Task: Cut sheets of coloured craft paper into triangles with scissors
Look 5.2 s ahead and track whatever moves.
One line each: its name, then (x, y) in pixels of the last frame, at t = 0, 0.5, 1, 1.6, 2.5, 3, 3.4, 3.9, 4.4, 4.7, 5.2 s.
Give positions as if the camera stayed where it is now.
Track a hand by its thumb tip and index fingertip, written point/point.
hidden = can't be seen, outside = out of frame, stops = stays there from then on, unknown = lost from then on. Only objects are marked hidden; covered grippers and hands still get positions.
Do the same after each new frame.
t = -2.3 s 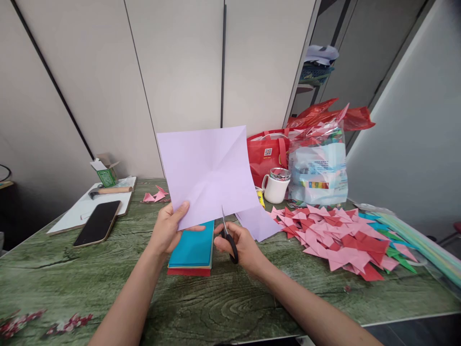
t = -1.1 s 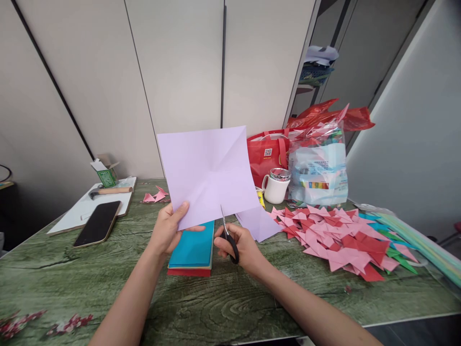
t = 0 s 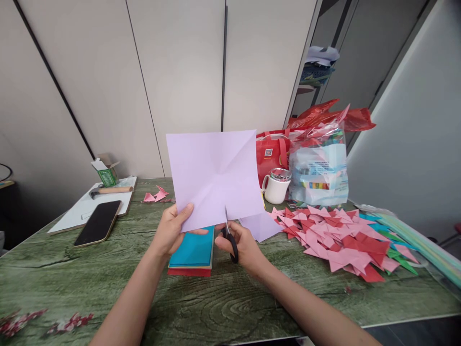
creased lavender paper sheet: (216, 178) (216, 178) (216, 178) (216, 178) (223, 180) stops
left hand: (197, 206)/(200, 202) (197, 206)/(200, 201) (197, 206)/(200, 202) (198, 206)/(200, 202) (201, 210)/(206, 206) stops
right hand: (216, 241)/(218, 232) (216, 238)/(218, 233) (217, 238)/(218, 234) (216, 236)/(219, 235) (217, 238)/(224, 233) (218, 237)/(222, 232) (219, 234)/(223, 233) (218, 235)/(222, 234) (219, 235)/(217, 227) (218, 237)/(217, 228) (218, 235)/(225, 238)

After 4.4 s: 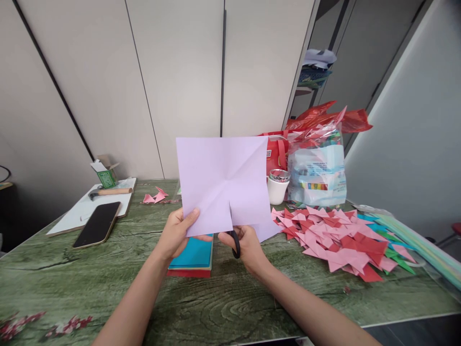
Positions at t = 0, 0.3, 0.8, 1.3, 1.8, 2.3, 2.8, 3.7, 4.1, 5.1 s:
creased lavender paper sheet: (225, 183) (225, 183) (224, 183) (225, 183) (226, 183) (225, 183) (225, 183) (224, 183) (210, 189) (225, 211)
black-handled scissors: (233, 235) (233, 234) (234, 234) (234, 234) (235, 234) (235, 233) (235, 233) (234, 233) (235, 244) (274, 202)
left hand: (203, 211)/(208, 208) (202, 211)/(208, 208) (202, 211)/(207, 209) (204, 212)/(209, 208) (203, 212)/(208, 208) (204, 213)/(209, 207) (204, 213)/(208, 208) (204, 211)/(207, 207) (192, 207)/(192, 206) (163, 197)/(190, 196)
right hand: (218, 236)/(216, 228) (218, 237)/(217, 229) (218, 236)/(225, 239) (218, 236)/(217, 229) (219, 237)/(216, 225) (220, 233)/(224, 239) (220, 234)/(226, 239) (217, 236)/(223, 240) (234, 262)/(224, 256) (260, 198)/(264, 195)

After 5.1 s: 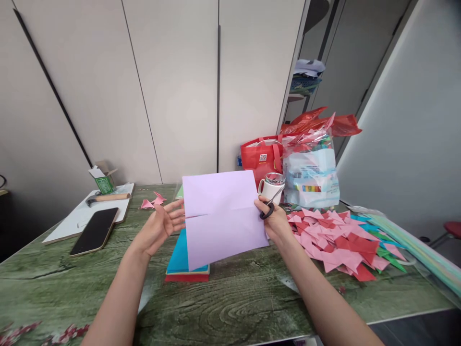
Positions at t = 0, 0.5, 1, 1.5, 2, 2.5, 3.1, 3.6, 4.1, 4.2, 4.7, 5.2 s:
creased lavender paper sheet: (223, 214) (211, 219) (203, 202) (220, 194) (211, 203) (205, 201) (198, 198) stops
black-handled scissors: (270, 205) (257, 210) (242, 224) (241, 224) (234, 228) (217, 251) (221, 247) stops
left hand: (162, 202)/(188, 200) (178, 207)/(184, 210) unknown
right hand: (256, 201)/(260, 199) (245, 211)/(248, 203) (232, 219)/(237, 218) (233, 219)/(237, 217) (225, 225)/(224, 226) (207, 264)/(203, 250) (209, 256)/(207, 243) stops

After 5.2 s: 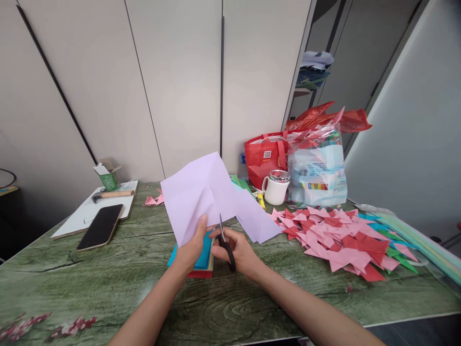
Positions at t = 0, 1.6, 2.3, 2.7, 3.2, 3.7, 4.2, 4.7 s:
creased lavender paper sheet: (201, 195) (206, 196) (208, 197) stops

